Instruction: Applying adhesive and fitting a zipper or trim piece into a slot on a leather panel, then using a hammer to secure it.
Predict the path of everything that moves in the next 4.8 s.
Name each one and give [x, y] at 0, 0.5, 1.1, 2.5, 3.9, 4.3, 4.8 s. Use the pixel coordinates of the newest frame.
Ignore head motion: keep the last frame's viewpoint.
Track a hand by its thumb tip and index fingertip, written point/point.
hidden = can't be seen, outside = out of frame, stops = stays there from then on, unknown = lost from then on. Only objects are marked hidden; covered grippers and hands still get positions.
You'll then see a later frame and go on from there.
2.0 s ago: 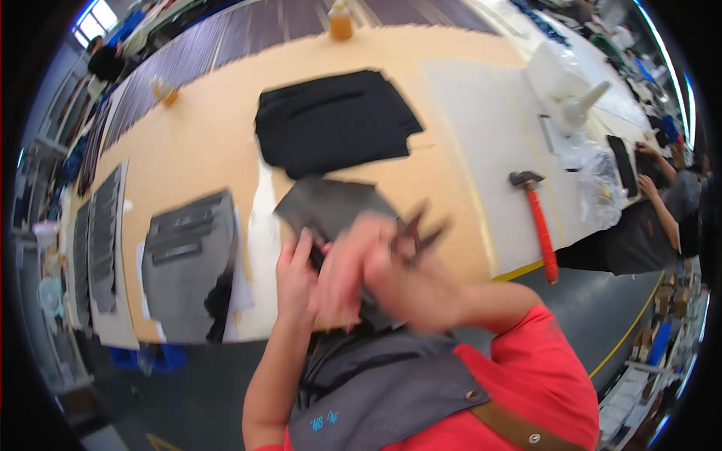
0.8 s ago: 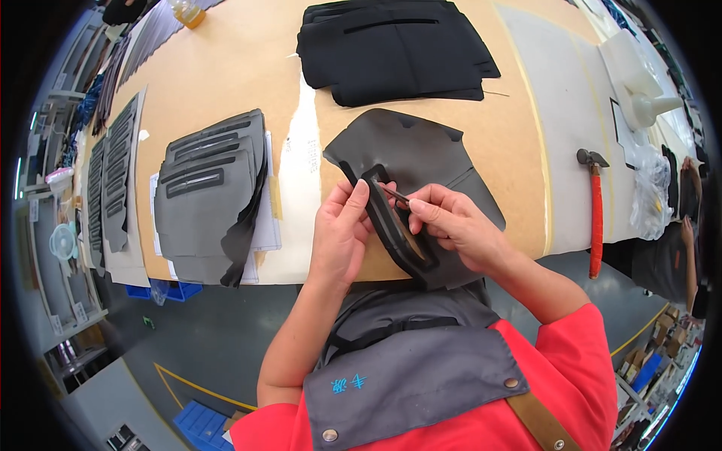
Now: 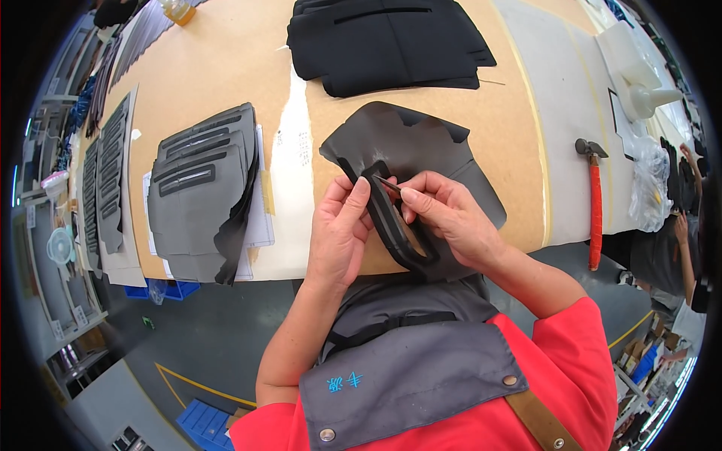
grey leather panel with black-trimmed slot: [415, 168] [417, 169] [416, 170] [387, 165] [403, 161] [402, 160] [409, 162]
metal thread snips: [395, 189] [397, 189] [396, 190] [400, 156] [394, 212] [397, 211] [400, 215]
left hand: [360, 180]/[370, 177] [361, 180]/[372, 179] [362, 181]/[373, 179] [335, 197]/[358, 199] [360, 207]/[375, 201] [359, 207]/[376, 202] [368, 210]/[382, 202]
right hand: [407, 189]/[400, 203] [408, 190]/[400, 203] [408, 189]/[399, 200] [404, 170]/[395, 171] [403, 212]/[408, 224] [408, 210]/[414, 224] [412, 216]/[416, 230]

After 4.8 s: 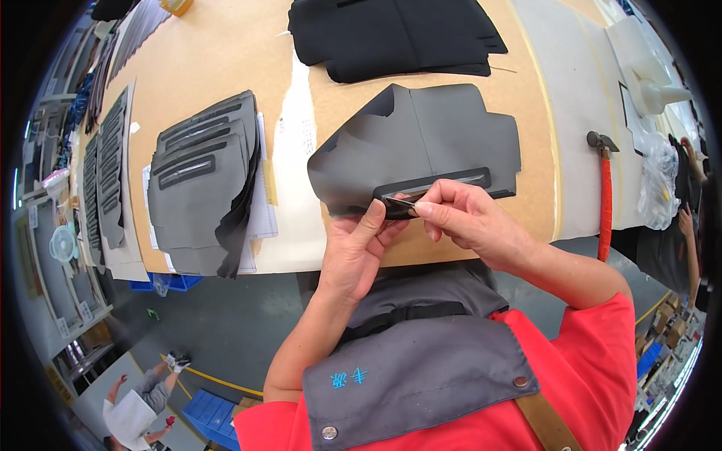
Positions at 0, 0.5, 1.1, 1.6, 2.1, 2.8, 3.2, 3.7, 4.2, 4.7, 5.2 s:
grey leather panel with black-trimmed slot: [417, 150] [416, 146] [419, 146] [417, 147] [417, 150] [425, 155] [426, 157] [419, 159] [424, 164] [413, 173] [418, 187]
metal thread snips: [408, 205] [407, 202] [410, 205] [416, 199] [415, 204] [410, 202] [411, 206] [489, 163] [458, 142] [468, 191] [431, 116]
left hand: [375, 200]/[389, 191] [375, 200]/[388, 190] [379, 201]/[391, 191] [372, 195]/[387, 191] [374, 200]/[385, 194] [376, 200]/[382, 191] [378, 203]/[385, 195] [367, 184]/[376, 177] [442, 99]/[399, 35] outside [389, 214]/[387, 189]
right hand: [421, 206]/[424, 220] [419, 202]/[422, 213] [422, 206]/[424, 219] [430, 200]/[431, 210] [427, 204]/[431, 219] [423, 201]/[427, 214] [423, 207]/[426, 221] [453, 161]/[458, 171] [451, 138]/[446, 128] [473, 198]/[464, 175] [425, 131]/[432, 118]

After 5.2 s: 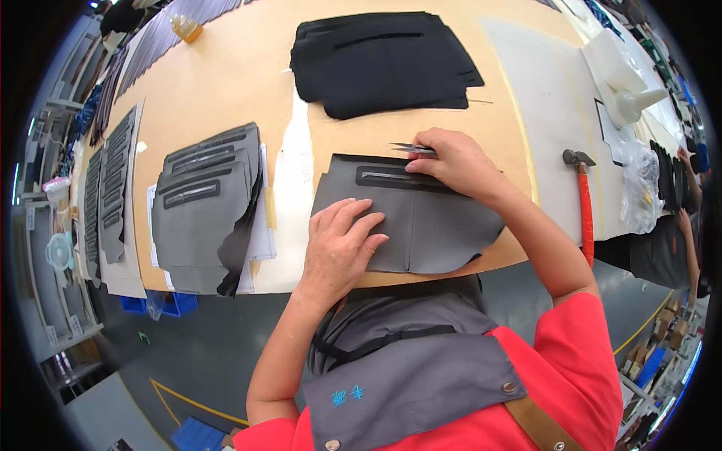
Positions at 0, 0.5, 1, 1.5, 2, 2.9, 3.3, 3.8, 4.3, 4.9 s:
grey leather panel with black-trimmed slot: [406, 214] [410, 230] [417, 247] [425, 244] [426, 245] [428, 244] stops
metal thread snips: [417, 149] [439, 173] [412, 187] [428, 202] [420, 222] [418, 222] [418, 224] [418, 226] [433, 223] [431, 218]
left hand: [380, 238]/[378, 216] [368, 209]/[356, 188] [378, 226]/[375, 214] [389, 226]/[377, 214] [392, 226]/[378, 217] [396, 229]/[390, 221] [397, 230]/[393, 221] [399, 232]/[398, 222] [395, 236]/[393, 220] [398, 234]/[390, 223]
right hand: [412, 163]/[418, 151] [422, 183]/[428, 179] [401, 196]/[405, 192] [441, 210]/[422, 194] [432, 221]/[428, 234] [428, 222]/[425, 234] [429, 225]/[426, 235] [429, 227]/[425, 235] [438, 227]/[440, 222] [437, 227]/[441, 213]

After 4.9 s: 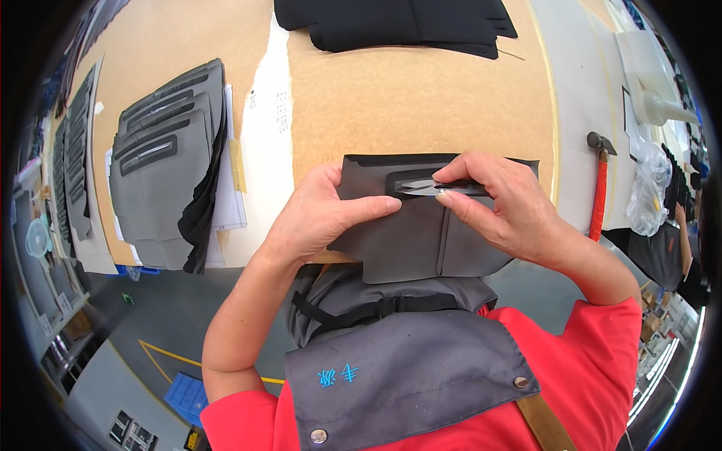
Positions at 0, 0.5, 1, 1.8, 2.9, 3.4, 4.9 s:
grey leather panel with black-trimmed slot: [438, 219] [435, 218] [434, 218] [434, 218] [429, 208] [421, 225] [407, 160]
metal thread snips: [440, 187] [437, 186] [434, 186] [439, 185] [440, 182] [434, 197] [449, 107]
left hand: [397, 203]/[386, 184] [397, 208]/[392, 184] [402, 209]/[393, 184] [402, 210]/[397, 186] [382, 175]/[379, 171] [392, 164]/[407, 172] [324, 140]/[324, 116]
right hand: [447, 200]/[452, 181] [446, 195]/[452, 177] [445, 191]/[451, 180] [446, 193]/[447, 178] [429, 191]/[432, 181] [421, 203]/[427, 196] [421, 105]/[420, 107]

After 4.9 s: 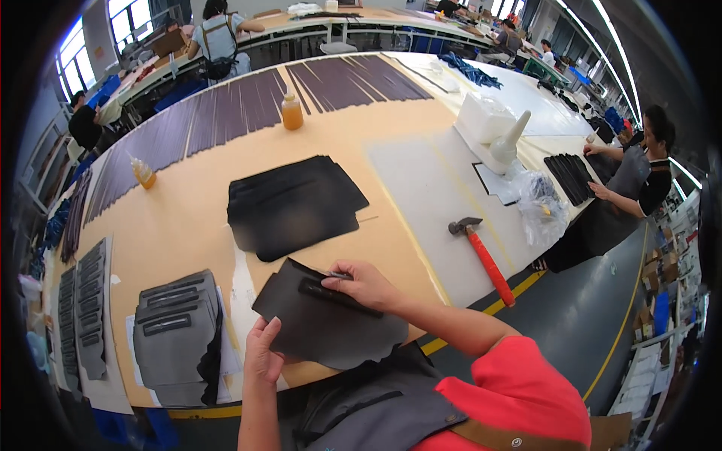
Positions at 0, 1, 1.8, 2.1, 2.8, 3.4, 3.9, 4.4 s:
metal thread snips: [341, 276] [325, 280] [329, 303] [324, 306] stops
left hand: [277, 319]/[274, 306] [301, 307]/[294, 298] [304, 314]/[303, 309] [308, 314]/[306, 309] stops
right hand: [322, 283]/[326, 284] [314, 292]/[314, 289] [335, 297]/[330, 301] [329, 303]/[327, 309] stops

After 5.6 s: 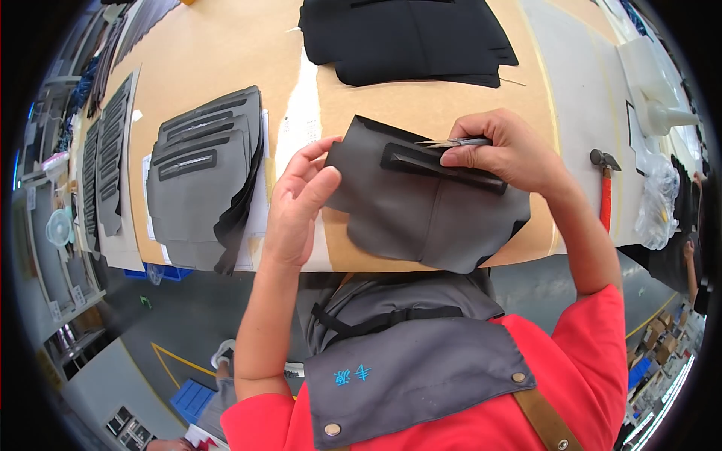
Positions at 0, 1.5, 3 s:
metal thread snips: [460, 142] [420, 192] [423, 192]
left hand: [342, 171]/[340, 145] [387, 193]/[390, 184] unknown
right hand: [444, 157]/[456, 160] [434, 193]/[427, 198] [434, 191]/[433, 201]

